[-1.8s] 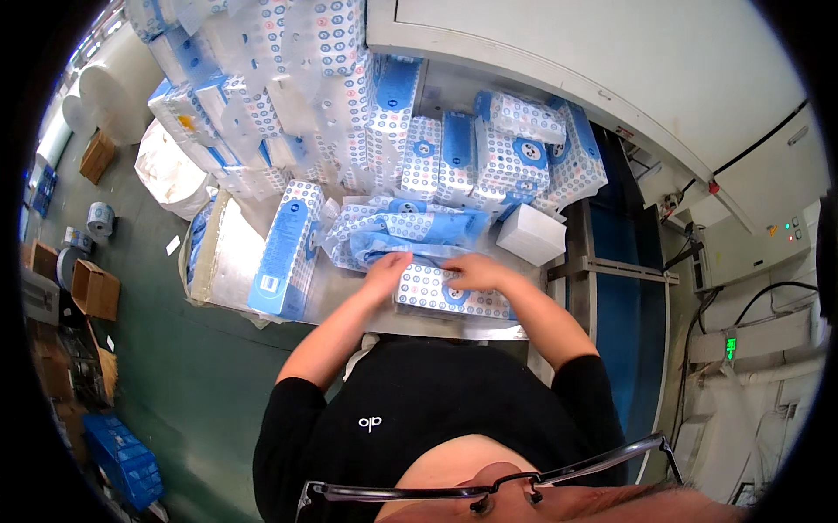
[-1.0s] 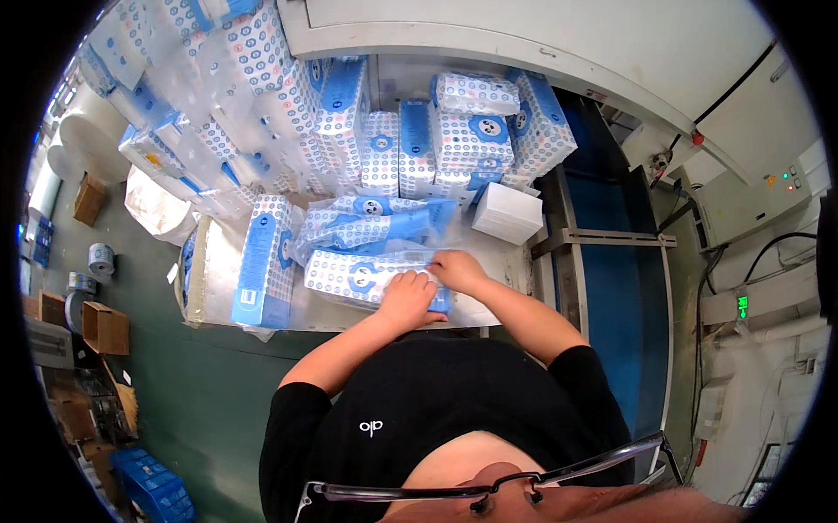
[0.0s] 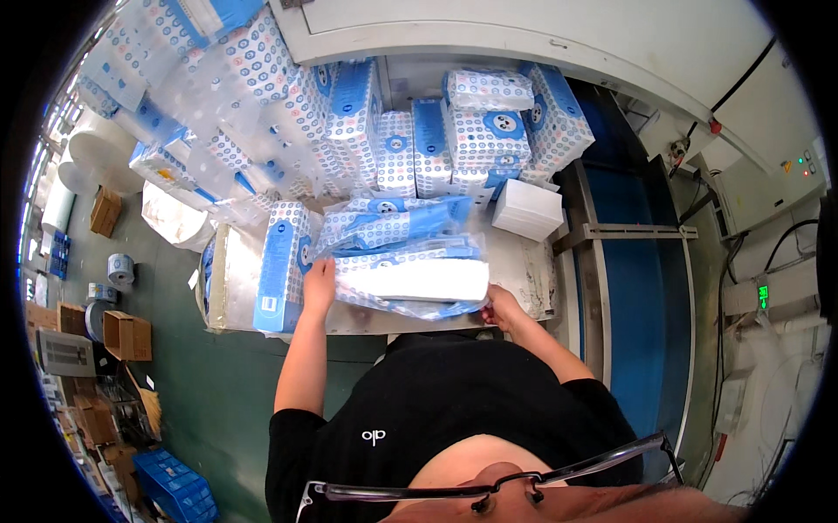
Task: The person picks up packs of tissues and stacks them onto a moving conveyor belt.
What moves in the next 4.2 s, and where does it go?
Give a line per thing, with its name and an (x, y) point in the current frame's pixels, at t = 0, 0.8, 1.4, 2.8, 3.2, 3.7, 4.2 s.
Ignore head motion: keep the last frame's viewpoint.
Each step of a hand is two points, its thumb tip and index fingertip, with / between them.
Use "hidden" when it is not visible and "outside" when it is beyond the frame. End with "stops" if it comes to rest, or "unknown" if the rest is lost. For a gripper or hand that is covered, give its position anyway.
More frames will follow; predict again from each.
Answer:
white tissue stack: (416, 278) (426, 315) (424, 315) (671, 272) (640, 331) (623, 387) (650, 430)
blue patterned plastic wrapper: (416, 305) (424, 288) (435, 277) (497, 225) (497, 225) (497, 225) (428, 232)
pile of empty plastic wrappers: (393, 222) (393, 222) (393, 222) (393, 222) (393, 222) (393, 222) (371, 235)
left hand: (334, 262)/(330, 263) (367, 302)/(365, 298) (386, 308)/(368, 281) (632, 268)/(635, 205) (625, 332)/(603, 319) (600, 321)/(599, 300) (401, 274)/(416, 245)
right hand: (487, 283)/(480, 288) (479, 269)/(483, 252) (475, 311)/(492, 278) (675, 300)/(689, 295) (659, 326)/(666, 325) (640, 373)/(659, 378) (657, 332)/(670, 330)

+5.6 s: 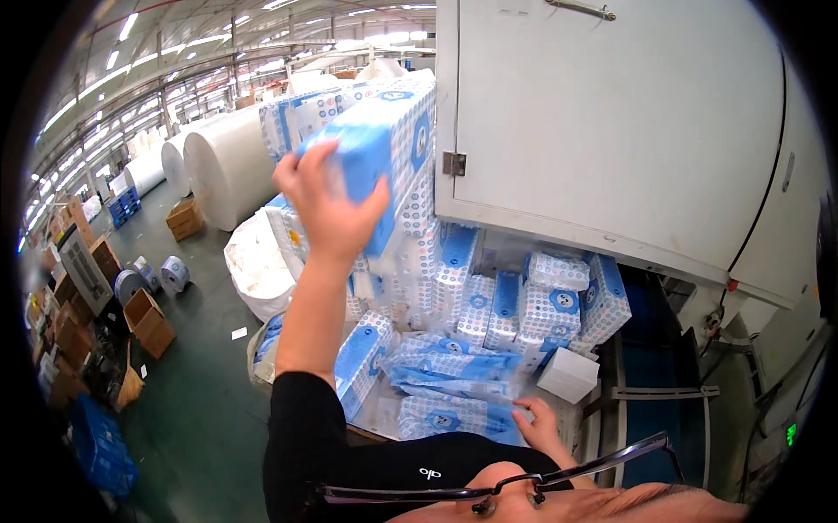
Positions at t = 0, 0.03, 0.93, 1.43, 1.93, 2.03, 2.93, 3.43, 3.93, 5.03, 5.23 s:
blue patterned plastic wrapper: (456, 418) (458, 420) (468, 436) (458, 385) (458, 385) (458, 385) hidden hidden hidden hidden hidden
white tissue stack: (373, 150) (375, 163) (475, 363) (474, 419) (493, 424) (492, 423) (447, 400) (457, 398) (497, 409) (465, 418) (473, 438)
blue patterned plastic wrapper: (373, 150) (374, 163) (475, 364) (475, 420) (493, 425) (492, 423) (441, 429) (448, 427) (491, 429) (468, 377) (464, 411)
left hand: (381, 186)/(342, 149) (381, 211)/(340, 177) (421, 432)/(435, 422) (433, 379)/(432, 377) (439, 392)/(436, 385) (448, 394)/(443, 383) (453, 448)/(443, 450) (405, 368)/(390, 364) (429, 380)/(424, 387) (395, 386)/(411, 392) (417, 417)/(415, 414)
right hand: (514, 415)/(517, 405) (515, 411)/(518, 400) (491, 389)/(499, 337) (460, 416)/(459, 397) (562, 437)/(554, 418) (552, 434)/(550, 418) (499, 367)/(501, 373) (516, 412)/(527, 408) (423, 398)/(429, 396) (529, 411)/(527, 403) (512, 410)/(520, 399)

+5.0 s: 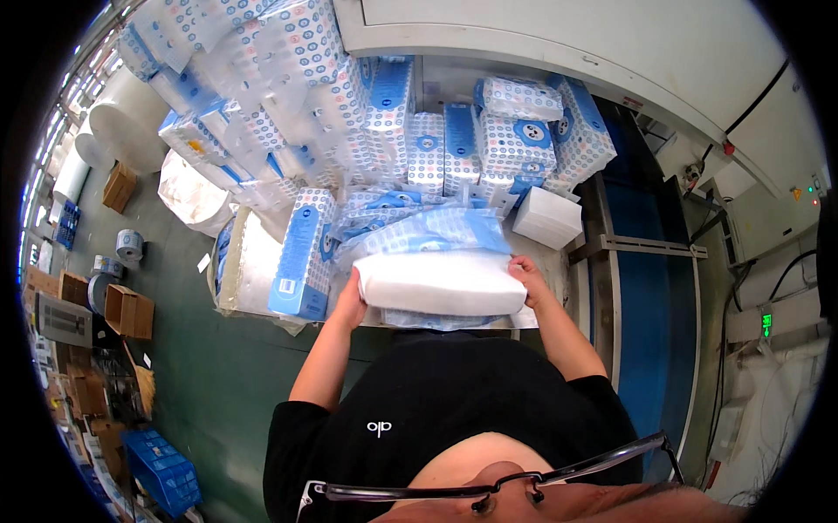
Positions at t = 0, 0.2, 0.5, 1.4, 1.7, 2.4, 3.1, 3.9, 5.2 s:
white tissue stack: (440, 282) (454, 303) (443, 287) (446, 278) (453, 283) (464, 285) (666, 328) (629, 402) hidden
blue patterned plastic wrapper: (432, 234) (437, 274) (444, 232) (476, 262) stops
left hand: (354, 267)/(375, 267) (388, 295)/(386, 289) (389, 289)/(371, 268) (410, 291)/(394, 273) (405, 312)/(380, 279) (421, 306)/(398, 267) (665, 316)/(659, 269) (629, 345)/(618, 355) (215, 12)/(207, 15)
right hand: (508, 263)/(504, 253) (490, 264)/(495, 249) (511, 238)/(507, 246) (490, 277)/(506, 253) (501, 304)/(522, 269) (505, 308)/(518, 285) (676, 359)/(685, 360) (644, 389)/(661, 395) (585, 290)/(588, 285)

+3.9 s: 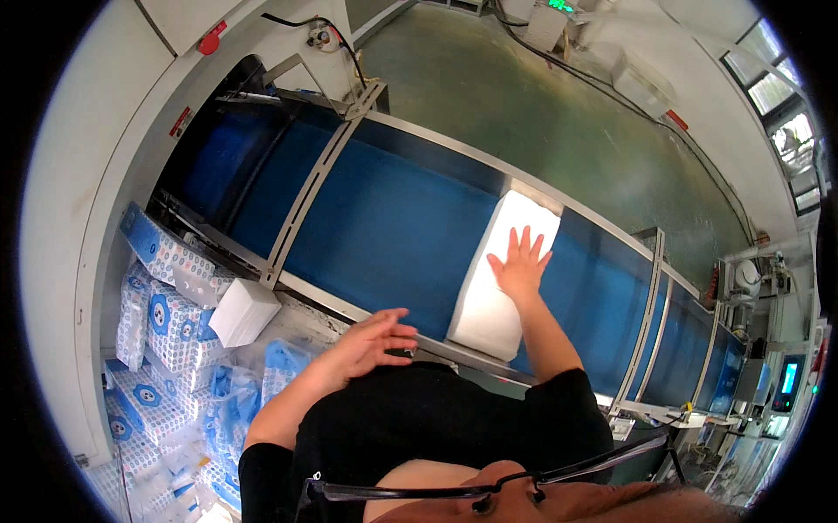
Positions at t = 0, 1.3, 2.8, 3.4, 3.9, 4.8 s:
white tissue stack: hidden hidden (286, 424) (276, 426) (285, 416) (259, 440)
blue patterned plastic wrapper: hidden hidden (286, 424) (276, 426) (285, 416) (251, 453)
right hand: (502, 249)/(526, 226) (299, 354)/(296, 345) (247, 421)/(247, 404) (238, 388)/(256, 384) (269, 444)/(263, 434) (247, 385)/(252, 376)

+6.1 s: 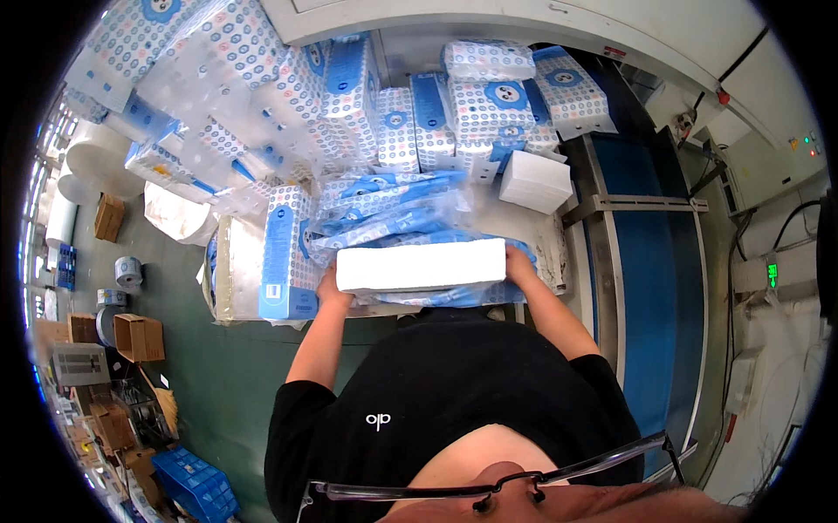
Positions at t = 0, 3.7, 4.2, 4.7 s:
white tissue stack: (422, 265) hidden hidden (398, 247)
blue patterned plastic wrapper: (439, 293) (457, 271) stops
loose white tissue sheet: hidden (399, 187) (476, 196) (485, 203)
right hand: (494, 250)/(493, 251) (447, 156)/(448, 151) (488, 180)/(491, 168) (466, 301)/(449, 248)

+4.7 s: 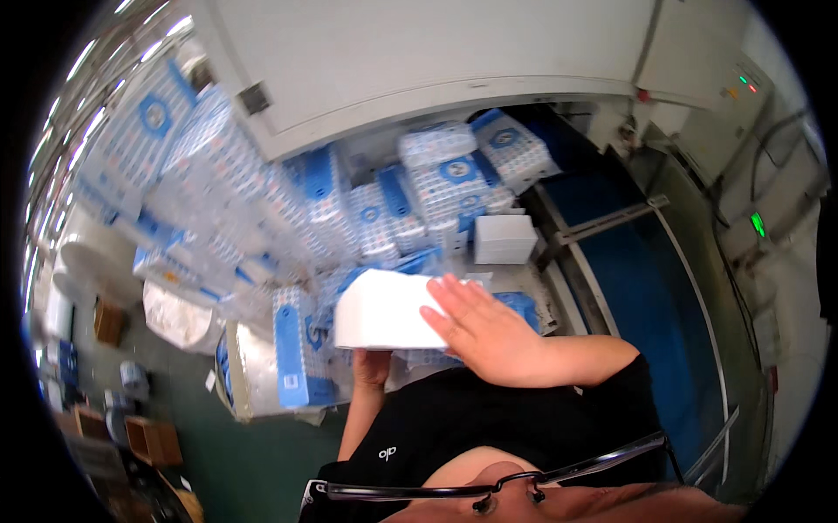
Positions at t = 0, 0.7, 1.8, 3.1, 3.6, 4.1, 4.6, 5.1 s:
white tissue stack: (393, 311) (650, 291) (683, 386) hidden hidden hidden hidden hidden
blue patterned plastic wrapper: (504, 311) (504, 311) (480, 330) (441, 322) (439, 316) (438, 311) (435, 288) (448, 288)
blue and white tissue pack: (229, 157) (229, 157) (229, 157) (229, 157) (207, 142) (227, 298) (395, 347) (441, 338)
pile of empty plastic wrappers: (367, 268) (367, 268) (367, 268) (365, 298) (364, 301) (364, 301) (372, 291) (375, 288)
right hand: (459, 348)/(433, 305) (679, 300)/(686, 294) (680, 323)/(690, 319) (441, 360)/(419, 340) unknown

